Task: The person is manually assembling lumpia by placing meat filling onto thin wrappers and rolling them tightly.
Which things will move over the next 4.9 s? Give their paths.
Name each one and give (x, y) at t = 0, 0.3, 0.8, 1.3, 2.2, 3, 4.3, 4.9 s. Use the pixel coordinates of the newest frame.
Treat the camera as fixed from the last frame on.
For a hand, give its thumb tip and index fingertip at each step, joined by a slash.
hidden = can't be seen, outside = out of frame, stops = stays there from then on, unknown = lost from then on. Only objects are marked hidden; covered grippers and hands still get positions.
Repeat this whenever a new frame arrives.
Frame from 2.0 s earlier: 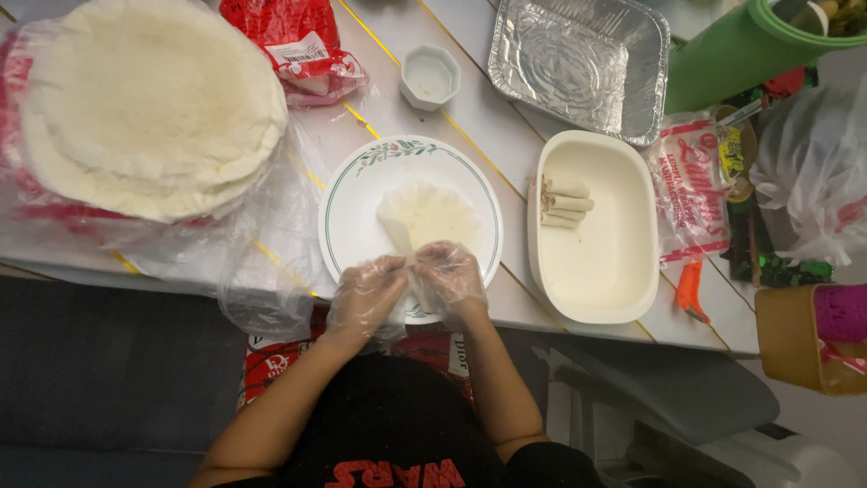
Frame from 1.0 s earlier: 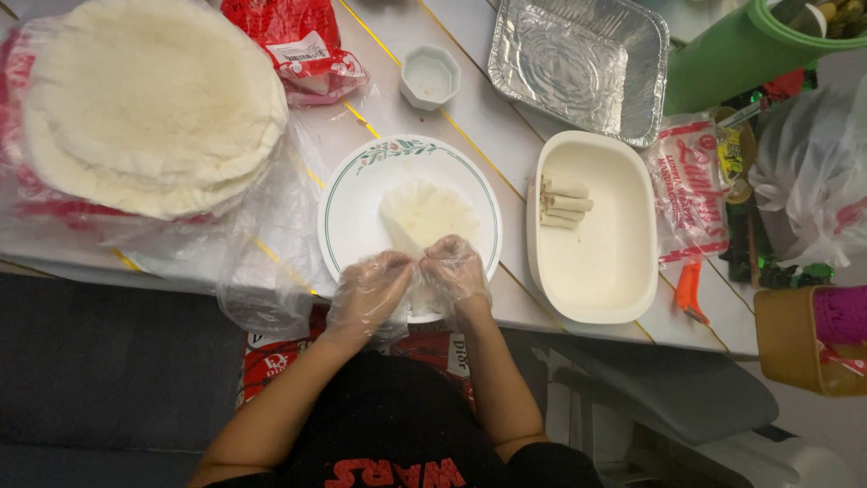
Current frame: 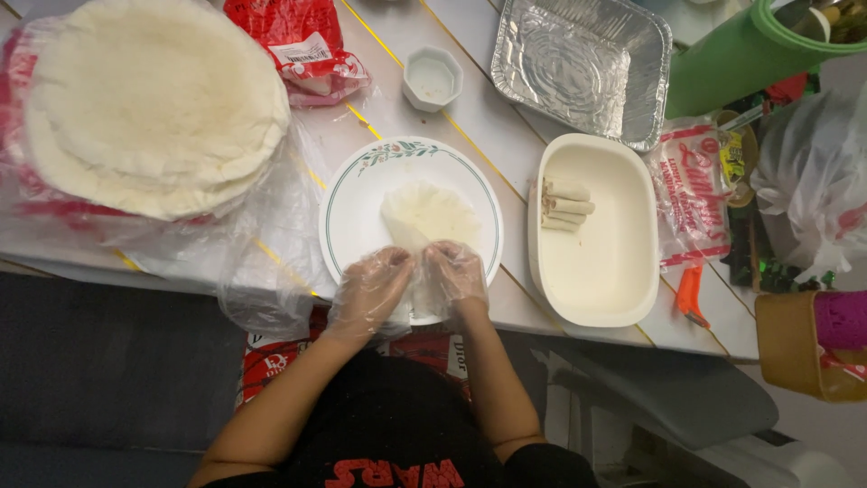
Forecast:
thin lumpia wrapper: (425, 229) (427, 228) (427, 230) (428, 229) (428, 232) (429, 235) (427, 240) (424, 251)
left hand: (415, 265)/(408, 260) (417, 266)/(411, 260) (414, 267)/(409, 264) (415, 267)/(409, 267) (414, 267)/(404, 268) (406, 270)/(401, 268) (412, 249)/(408, 250) (406, 250)/(402, 250)
right hand: (423, 254)/(427, 252) (423, 253)/(424, 254) (411, 269)/(416, 265) (414, 265)/(424, 257) (415, 262)/(425, 256) (415, 260)/(421, 257) (419, 255)/(423, 254) (427, 249)/(428, 251)

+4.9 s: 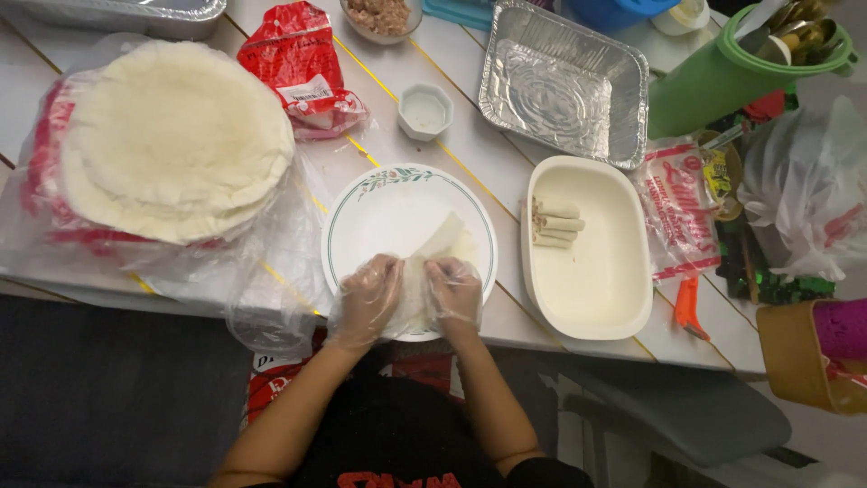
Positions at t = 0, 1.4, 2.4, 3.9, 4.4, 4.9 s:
left hand: (403, 267)/(398, 268) (411, 262)/(410, 264) (402, 238)/(407, 239) (372, 229)/(380, 231) (416, 235)/(415, 240) (404, 225)/(402, 230)
right hand: (424, 266)/(424, 269) (430, 259)/(431, 264) (431, 262)/(430, 257) (458, 245)/(452, 250) (452, 248)/(445, 247) (455, 232)/(459, 239)

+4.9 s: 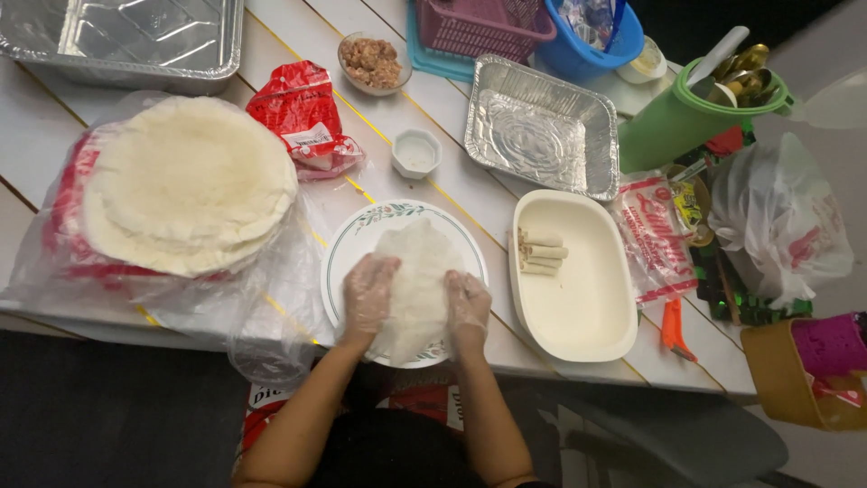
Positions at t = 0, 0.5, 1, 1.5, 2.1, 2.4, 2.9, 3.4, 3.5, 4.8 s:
thin lumpia wrapper: (420, 290) (420, 298) (411, 303) (416, 303) (427, 312) (433, 306) (443, 292) (463, 294) (469, 293) (499, 336)
thin lumpia wrapper: (410, 291) (405, 299) (403, 306) (407, 305) (397, 313) (383, 304) (374, 291) (361, 294) (356, 290) (512, 146)
left hand: (398, 258)/(396, 263) (365, 257)/(366, 263) (401, 286)/(386, 246) (401, 265)/(397, 277) (376, 257)/(380, 270) (349, 253)/(360, 266) (325, 243)/(333, 257) (306, 243)/(306, 263) (305, 247)/(301, 265) (516, 224)/(507, 190)
right hand: (446, 263)/(450, 270) (461, 269)/(456, 275) (442, 279)/(435, 278) (426, 292)/(432, 262) (448, 263)/(450, 265) (463, 255)/(471, 258) (485, 253)/(492, 258) (520, 261)/(525, 265) (528, 263)/(534, 267) (500, 298)/(494, 294)

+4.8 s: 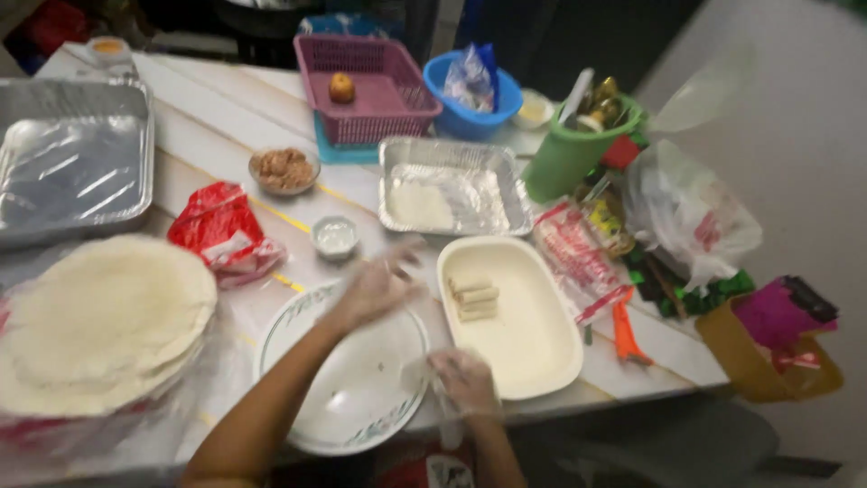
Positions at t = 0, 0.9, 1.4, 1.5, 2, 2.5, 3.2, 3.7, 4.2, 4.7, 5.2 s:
thin lumpia wrapper: (444, 397) (324, 366) (346, 388) (344, 391) (326, 310) (338, 399) (337, 357) (361, 347) (348, 356) (344, 346) (302, 330)
left hand: (420, 286)/(408, 256) (313, 341)/(317, 337) (330, 381)/(331, 348) (329, 386)/(326, 360) (288, 301)/(297, 292) (302, 386)/(308, 380) (293, 382)/(299, 379) (316, 332)/(316, 333) (305, 333)/(306, 311) (298, 296)/(306, 296) (296, 282)/(289, 267)
right hand: (435, 359)/(432, 356) (347, 365)/(371, 341) (356, 355)/(361, 345) (360, 367)/(363, 352) (365, 298)/(370, 289) (375, 372)/(369, 359) (388, 365)/(381, 348) (387, 322)/(389, 303) (371, 315)/(369, 305) (384, 275)/(370, 275) (345, 215)/(339, 208)

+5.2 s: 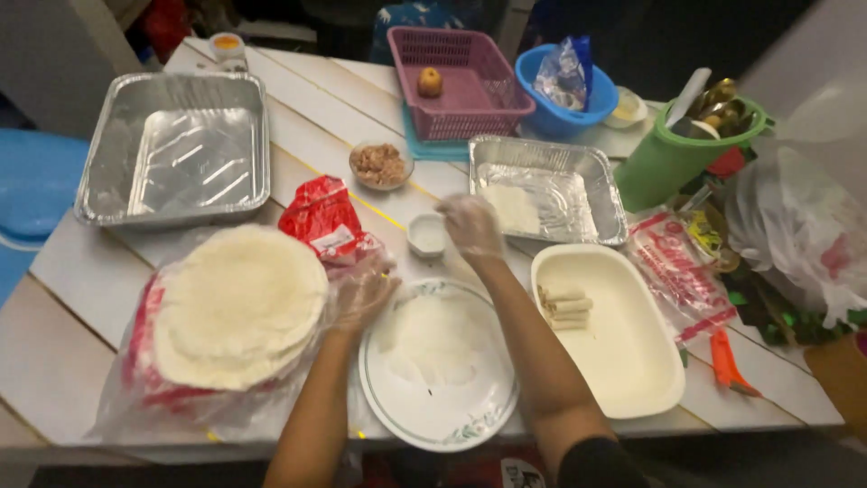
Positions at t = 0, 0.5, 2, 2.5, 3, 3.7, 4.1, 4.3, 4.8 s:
left hand: (400, 279)/(393, 264) (418, 293)/(410, 291) (412, 293)/(402, 288) stops
right hand: (443, 215)/(438, 208) (373, 181)/(371, 177) (380, 185)/(393, 175) (361, 201)/(376, 191) (384, 192)/(393, 194) (380, 199)/(387, 192) (400, 178)/(396, 172) (394, 195)/(390, 175) (393, 191)/(389, 178)

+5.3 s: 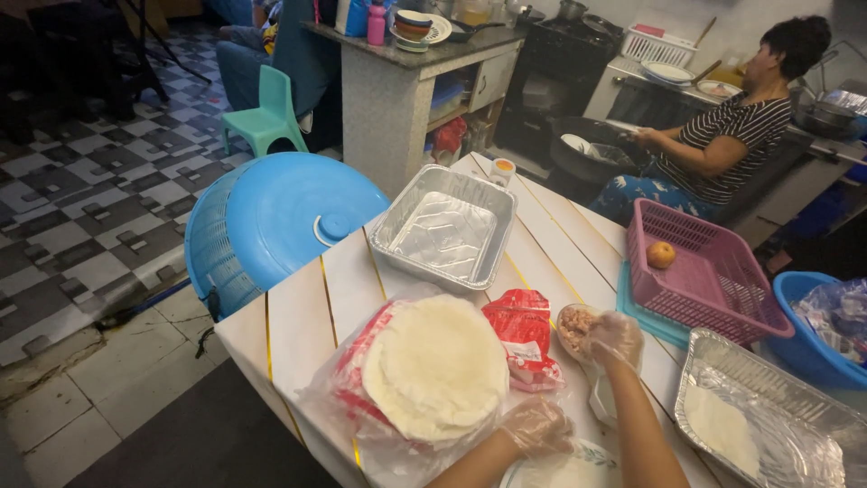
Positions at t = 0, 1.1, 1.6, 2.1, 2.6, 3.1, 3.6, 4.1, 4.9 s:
left hand: (576, 449)/(561, 439) (552, 436)/(559, 428) outside outside outside outside outside outside outside
right hand: (601, 328)/(596, 330) outside outside outside outside outside outside outside outside

